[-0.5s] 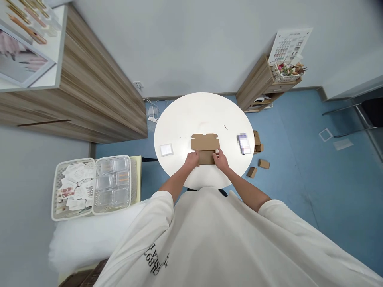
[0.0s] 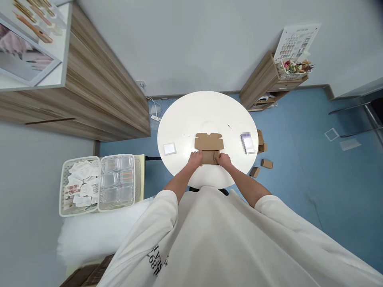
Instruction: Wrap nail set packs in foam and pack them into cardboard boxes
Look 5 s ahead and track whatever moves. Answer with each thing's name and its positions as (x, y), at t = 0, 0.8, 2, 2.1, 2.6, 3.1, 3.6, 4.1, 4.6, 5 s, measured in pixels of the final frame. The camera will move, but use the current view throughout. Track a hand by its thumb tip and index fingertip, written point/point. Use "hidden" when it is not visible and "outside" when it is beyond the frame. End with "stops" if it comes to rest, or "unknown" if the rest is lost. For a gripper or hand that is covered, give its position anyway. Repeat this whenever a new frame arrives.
white foam-wrapped nail pack: (169, 148) (169, 148) (169, 148) (169, 148) (201, 150) (215, 157) (215, 155) stops
left hand: (201, 166)/(202, 150) (201, 167)/(202, 150) (170, 151)/(164, 150) (171, 151)/(166, 151) (195, 152)/(196, 148) (207, 157)/(209, 156) (205, 155)/(199, 144) (196, 141)/(195, 140) (197, 140)/(200, 143) (192, 135)/(197, 139)
right hand: (216, 157)/(219, 158) (218, 158)/(219, 158) (213, 164)/(213, 151) (213, 164)/(213, 151) (213, 164)/(214, 151) (213, 164)/(214, 151) (213, 165)/(214, 151) (222, 145)/(224, 142) (221, 143)/(218, 144) (228, 138)/(219, 141)

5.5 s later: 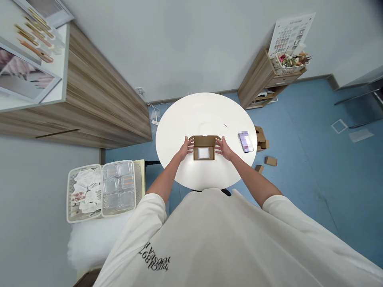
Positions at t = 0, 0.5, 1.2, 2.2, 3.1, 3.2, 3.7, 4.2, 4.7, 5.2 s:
brown cardboard mailer box: (204, 147) (205, 157) (205, 160) (205, 154) (206, 150) stops
left hand: (186, 137)/(195, 140) (197, 159)/(196, 154) (197, 163)/(194, 158) (198, 157)/(194, 150) (196, 151)/(196, 147) (196, 151)/(196, 147) (193, 153)/(196, 147) (193, 153)/(197, 148) (193, 161)/(195, 149) (197, 157)/(197, 146)
right hand: (224, 137)/(214, 139) (213, 156)/(212, 150) (214, 162)/(215, 152) (214, 156)/(216, 148) (216, 151)/(215, 146) (216, 151)/(215, 145) (217, 152)/(214, 145) (217, 152)/(214, 145) (215, 160)/(216, 147) (213, 154)/(216, 144)

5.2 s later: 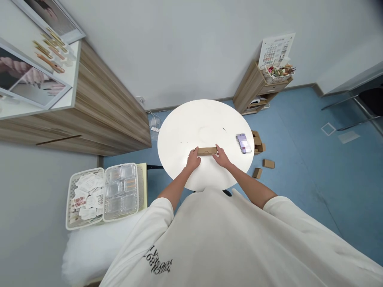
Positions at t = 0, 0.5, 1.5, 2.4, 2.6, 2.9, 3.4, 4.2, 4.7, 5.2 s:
brown cardboard mailer box: (207, 151) (206, 160) (214, 161) (283, 140) (285, 137) (284, 138) (284, 138) hidden hidden hidden
left hand: (199, 158)/(198, 147) (199, 170)/(199, 162) (209, 169)/(207, 164) (274, 145)/(276, 136) (275, 143)/(277, 133) (270, 147)/(271, 137) (266, 149)/(267, 141) (217, 164)/(215, 156) (166, 196)/(164, 187) (140, 206)/(137, 199)
right hand: (214, 154)/(216, 145) (216, 165)/(215, 160) (226, 165)/(221, 163) (293, 149)/(293, 144) (292, 149)/(292, 144) (284, 153)/(281, 149) (277, 153)/(273, 150) (231, 156)/(227, 153) (183, 183)/(179, 180) (153, 188)/(150, 184)

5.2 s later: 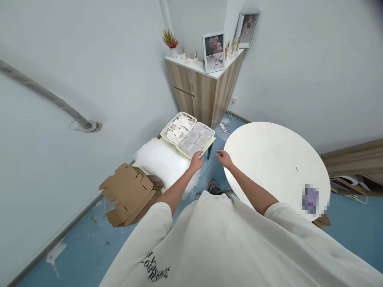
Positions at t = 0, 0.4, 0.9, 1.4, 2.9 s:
clear hinged plastic case: hidden (206, 132) (206, 133) (214, 144) (266, 182)
left hand: (202, 158)/(203, 152) (203, 145)/(204, 138) (204, 142)/(204, 135) (210, 150)/(210, 141) (262, 187)/(263, 181)
right hand: (217, 155)/(216, 151) (209, 138)/(210, 132) (207, 137)/(209, 132) (215, 150)/(217, 143) (270, 191)/(267, 183)

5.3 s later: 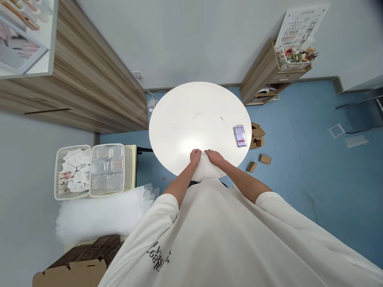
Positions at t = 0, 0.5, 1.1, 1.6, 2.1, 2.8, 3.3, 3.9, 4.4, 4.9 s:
clear hinged plastic case: (203, 155) (203, 154) (203, 153) (202, 148) stops
press-on nail set card: hidden hidden hidden hidden hidden hidden hidden hidden (68, 178) (146, 153)
left hand: (201, 151)/(200, 150) (201, 161)/(197, 153) (200, 163)/(198, 156) (201, 159)/(199, 153) (187, 161)/(185, 155) (114, 184)/(113, 179) (81, 188)/(79, 185) (85, 184)/(82, 182) (78, 177)/(72, 177) (145, 159)/(143, 154)
right hand: (208, 157)/(205, 156) (209, 152)/(206, 147) (210, 160)/(207, 157) (209, 159)/(207, 153) (199, 156)/(194, 152) (134, 178)/(130, 176) (107, 184)/(103, 183) (107, 180)/(104, 179) (106, 178)/(105, 175) (152, 158)/(154, 155)

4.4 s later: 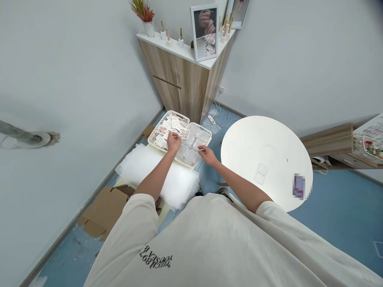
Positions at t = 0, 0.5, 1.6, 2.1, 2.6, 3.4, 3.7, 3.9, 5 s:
press-on nail set card: (175, 134) (233, 151) (265, 182) (262, 178) (261, 178) (266, 175) (267, 174) (265, 174) (261, 171)
left hand: (179, 137)/(177, 135) (228, 155)/(227, 150) (258, 181)/(258, 178) (258, 182)/(258, 177) (259, 172)/(258, 166) (264, 170)/(265, 165) (262, 173)/(262, 168) (259, 177)/(259, 171) (255, 185)/(260, 176)
right hand: (199, 151)/(197, 148) (239, 157)/(239, 157) (271, 185)/(269, 181) (267, 181)/(264, 178) (270, 177)/(268, 172) (275, 172)/(273, 169) (274, 176)/(272, 172) (269, 180)/(268, 174) (261, 189)/(259, 176)

